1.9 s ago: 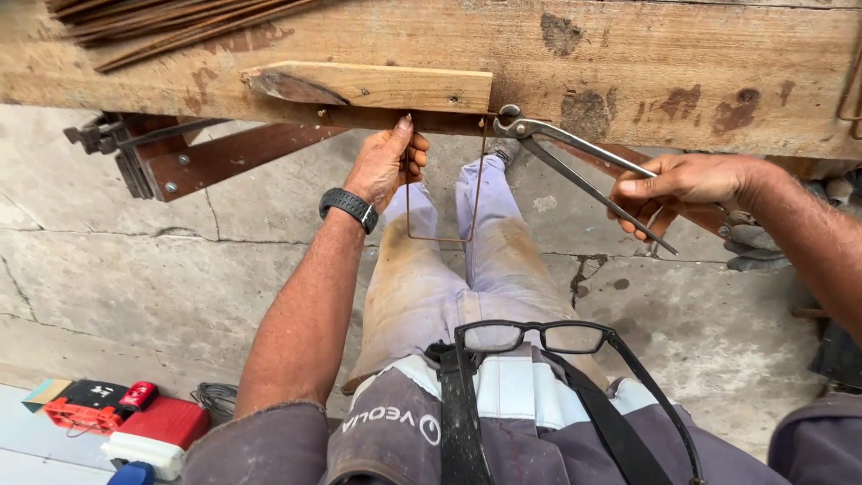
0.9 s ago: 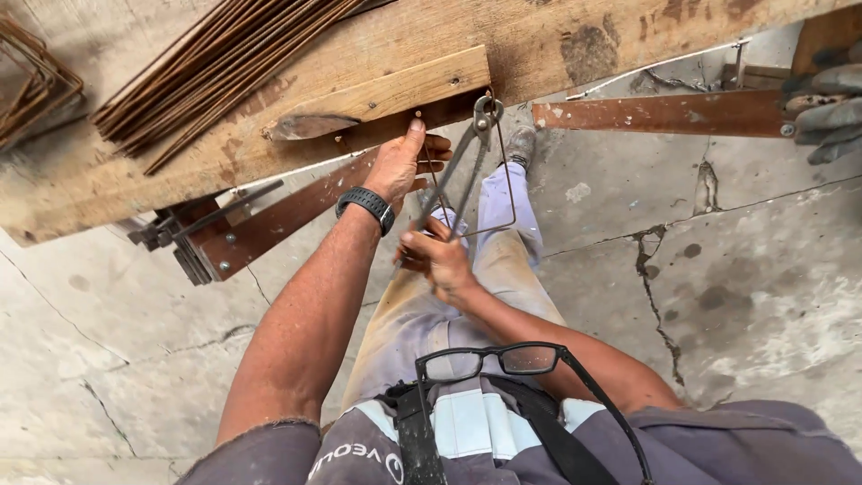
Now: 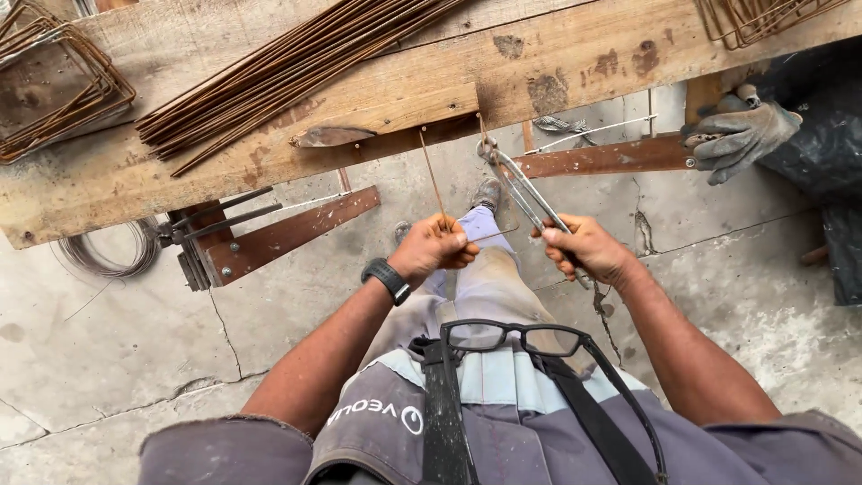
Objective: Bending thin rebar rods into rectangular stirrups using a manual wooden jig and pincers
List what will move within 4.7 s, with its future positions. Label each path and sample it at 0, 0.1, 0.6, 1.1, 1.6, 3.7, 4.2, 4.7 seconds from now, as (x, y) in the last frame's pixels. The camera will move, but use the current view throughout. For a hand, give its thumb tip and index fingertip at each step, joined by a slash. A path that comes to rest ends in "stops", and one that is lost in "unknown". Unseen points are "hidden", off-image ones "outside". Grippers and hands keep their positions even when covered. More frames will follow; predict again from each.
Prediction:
steel pincers: (528, 199) (526, 213) (528, 204) (548, 198) (600, 216) hidden hidden (575, 189)
thin rebar stirrup: (469, 186) (466, 186) (479, 178) (493, 177) (573, 73) hidden hidden hidden
thin rebar rod: hidden hidden hidden hidden hidden (343, 95) (319, 131) (335, 143)
left hand: (466, 239)/(461, 235) (463, 243)/(459, 238) (486, 232)/(479, 232) (480, 242)/(469, 239) (558, 164)/(549, 163) (296, 55)/(290, 56) (283, 141)/(271, 148) (293, 168)/(293, 155)
right hand: (542, 237)/(541, 234) (535, 241)/(534, 240) (546, 240)/(544, 242) (567, 233)/(565, 235) (608, 252)/(602, 254) unknown

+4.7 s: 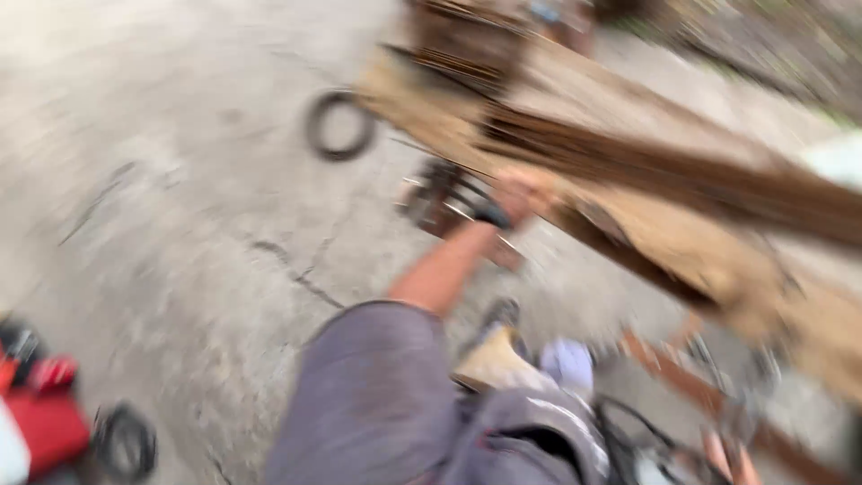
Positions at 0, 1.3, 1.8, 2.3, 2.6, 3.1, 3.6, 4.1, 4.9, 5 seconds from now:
steel pincers: (738, 424) (742, 412) (776, 414) (766, 385) (757, 381) (657, 358) (634, 331) (648, 346) (785, 395) (802, 389)
thin rebar rod: (572, 213) (539, 204) (541, 213) (532, 217) (581, 218) (570, 220) (564, 221) (565, 219) (581, 179) (620, 163)
left hand: (530, 200)/(536, 192) (532, 197)/(521, 186) (526, 196)/(520, 191) (525, 201)/(514, 194) (523, 201)/(512, 194) (531, 200)/(516, 189) (530, 203)/(513, 191) (523, 201)/(512, 187) (587, 185)/(577, 189) (603, 171)/(600, 175)
right hand: (690, 465)/(704, 432) (723, 437)/(708, 437) (800, 464)/(763, 440) (817, 422)/(772, 426) (782, 445)/(801, 459) (608, 376)/(605, 379) (578, 321)/(575, 324) (606, 360)/(595, 350) (745, 436)/(732, 398) (746, 419)/(739, 390)

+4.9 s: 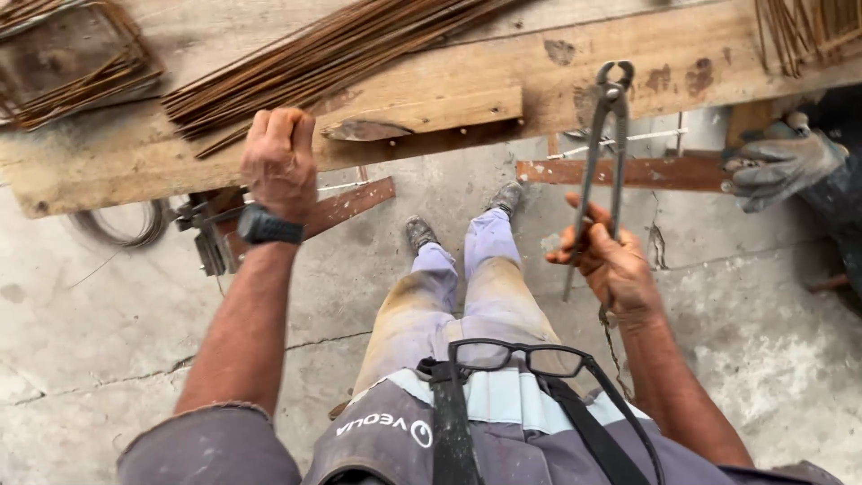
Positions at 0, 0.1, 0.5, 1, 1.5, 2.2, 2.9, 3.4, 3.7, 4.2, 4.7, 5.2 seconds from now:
steel pincers: (602, 164) (609, 150) (535, 106) (643, 96) (635, 54) (640, 94) (601, 147) (585, 163) (544, 189) (498, 191) (493, 190) (578, 186)
thin rebar rod: (299, 115) (305, 74) (495, 134) (494, 147) (515, 125) (552, 118) (554, 124) (550, 126) (527, 131) stops
left hand: (310, 115)/(306, 127) (298, 97)/(301, 101) (513, 161)/(519, 160) (328, 150)/(365, 150) (386, 148)/(389, 152) (396, 148)/(404, 165) (393, 152)/(396, 172) (392, 151)/(398, 171) (397, 144)/(402, 167) (397, 142)/(403, 166) stops
right hand: (596, 227)/(572, 198) (588, 212)/(571, 188) (518, 182)/(521, 173) (650, 160)/(662, 160) (649, 113)/(661, 107) (672, 135)/(665, 142) (649, 154)/(619, 169) (625, 215)/(629, 212) (531, 253)/(547, 253) (460, 239)/(463, 237) (453, 233)/(454, 229) (549, 227)/(547, 228)

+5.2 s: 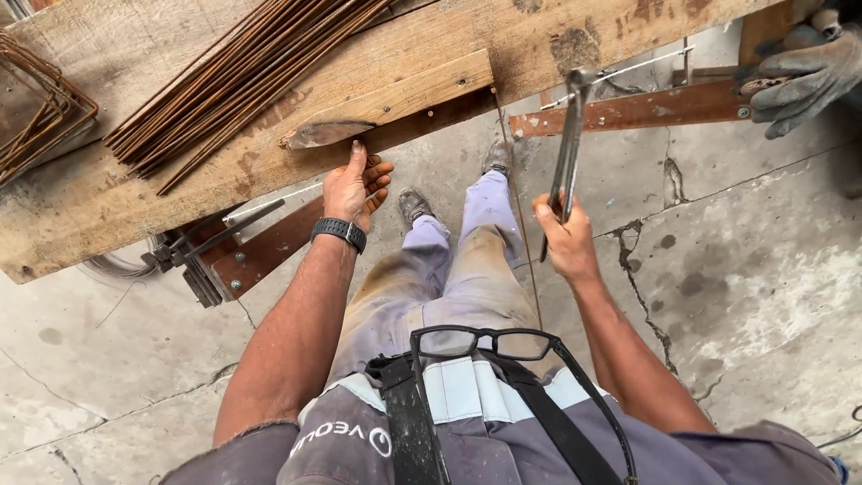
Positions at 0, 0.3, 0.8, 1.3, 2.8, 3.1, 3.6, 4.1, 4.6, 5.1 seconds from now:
steel pincers: (566, 155) (559, 148) (578, 69) (519, 32) (586, 104) (584, 100) (554, 163) (491, 187) (474, 181) (568, 172)
thin rebar rod: (497, 108) (500, 111) (462, 94) (469, 103) (474, 106) (471, 105) (475, 137) (475, 162) (471, 164) (479, 169)
left hand: (358, 141)/(376, 160) (358, 145)/(375, 163) (400, 240)/(417, 228) (428, 152)/(451, 172) (425, 128)/(448, 144) (424, 127)/(447, 143) (426, 127)/(451, 143) (428, 125)/(454, 146) (427, 122)/(456, 152) (429, 122)/(455, 155)
right hand: (540, 205)/(538, 206) (525, 209)/(528, 209) (585, 160)/(595, 158) (543, 70)/(553, 61) (638, 105)/(611, 128) (641, 98)/(656, 138) (572, 235)/(575, 229) (466, 252)/(465, 255) (438, 244)/(437, 246) (544, 247)/(531, 245)

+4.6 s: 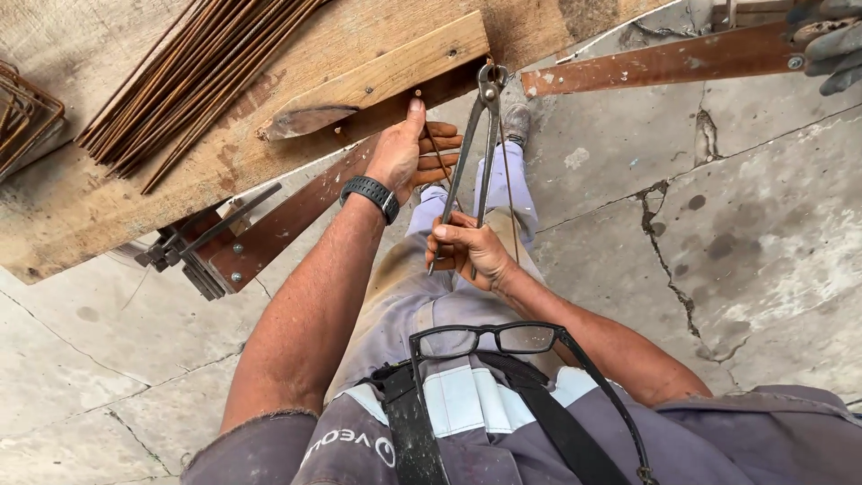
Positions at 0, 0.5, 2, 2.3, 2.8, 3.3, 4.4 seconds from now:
steel pincers: (473, 159) (576, 147) outside outside outside (625, 68) (597, 66)
thin rebar rod: (467, 141) (476, 147) (419, 136) (424, 133) (428, 130) stops
left hand: (414, 97)/(451, 128) (417, 97)/(449, 131) (333, 152)/(365, 178) (337, 145)/(369, 172) (343, 139)/(382, 158) (339, 138)/(376, 163) (336, 138)/(371, 161)
right hand: (435, 230)/(435, 231) (549, 233)/(536, 229) (535, 47)/(535, 40) (540, 40)/(541, 31) (562, 31)/(594, 27) (694, 94)/(648, 101) (665, 108)/(698, 103)

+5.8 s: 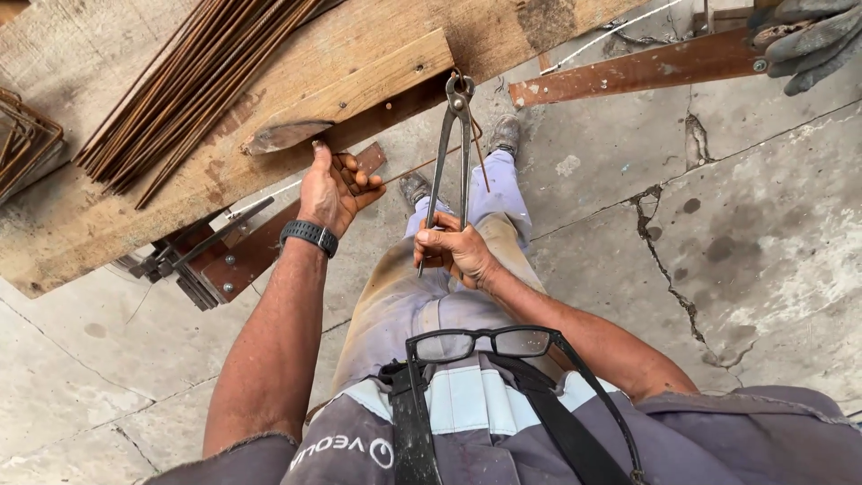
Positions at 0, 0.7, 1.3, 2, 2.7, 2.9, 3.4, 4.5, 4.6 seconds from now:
steel pincers: (451, 162) (450, 163) (540, 134) (490, 98) (437, 65) (429, 45) (417, 28) (618, 58) (621, 79)
thin rebar rod: (404, 135) (402, 135) (402, 137) (399, 140) (431, 156) (449, 159) (458, 154) (470, 169) (466, 174)
left hand: (314, 144)/(353, 165) (313, 144)/(357, 164) (314, 144)/(355, 165) (322, 146)/(348, 172) (397, 126)/(414, 141) (403, 121)/(423, 144) (409, 125)/(431, 155) (411, 132)/(437, 140) (403, 136)/(431, 145)
right hand: (416, 235)/(419, 230) (412, 232)/(416, 229) (518, 185)/(517, 191) (485, 152)/(487, 152) (504, 106)/(507, 111) (502, 80)/(496, 68) (483, 73)/(478, 56) (665, 77)/(627, 77) (661, 95)/(627, 102)

